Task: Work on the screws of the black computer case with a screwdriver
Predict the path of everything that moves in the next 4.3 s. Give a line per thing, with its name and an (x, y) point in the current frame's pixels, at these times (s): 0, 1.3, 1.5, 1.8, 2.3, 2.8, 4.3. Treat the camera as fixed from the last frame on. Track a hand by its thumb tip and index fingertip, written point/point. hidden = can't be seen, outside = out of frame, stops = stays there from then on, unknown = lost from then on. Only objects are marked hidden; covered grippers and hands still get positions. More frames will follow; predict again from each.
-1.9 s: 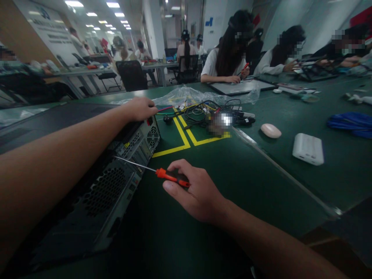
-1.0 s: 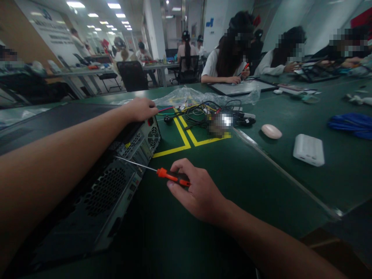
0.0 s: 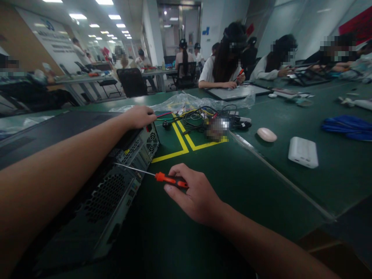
right hand: (164, 187)/(168, 181) (161, 187)/(163, 179) (161, 186)/(163, 179) (162, 186)/(165, 177) (163, 185)/(167, 178) (163, 179)/(166, 175) (166, 183)/(168, 178)

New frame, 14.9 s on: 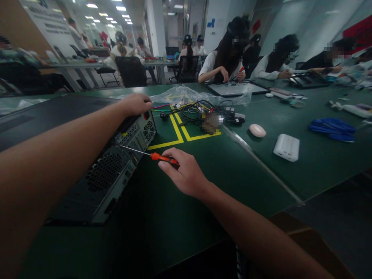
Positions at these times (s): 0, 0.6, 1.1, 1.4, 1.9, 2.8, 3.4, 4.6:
right hand: (157, 162)/(161, 162) (160, 166)/(164, 160) (159, 166)/(163, 160) (159, 166)/(163, 161) (159, 165)/(163, 160) (156, 168)/(160, 161) (158, 167)/(162, 161) (155, 171)/(160, 163)

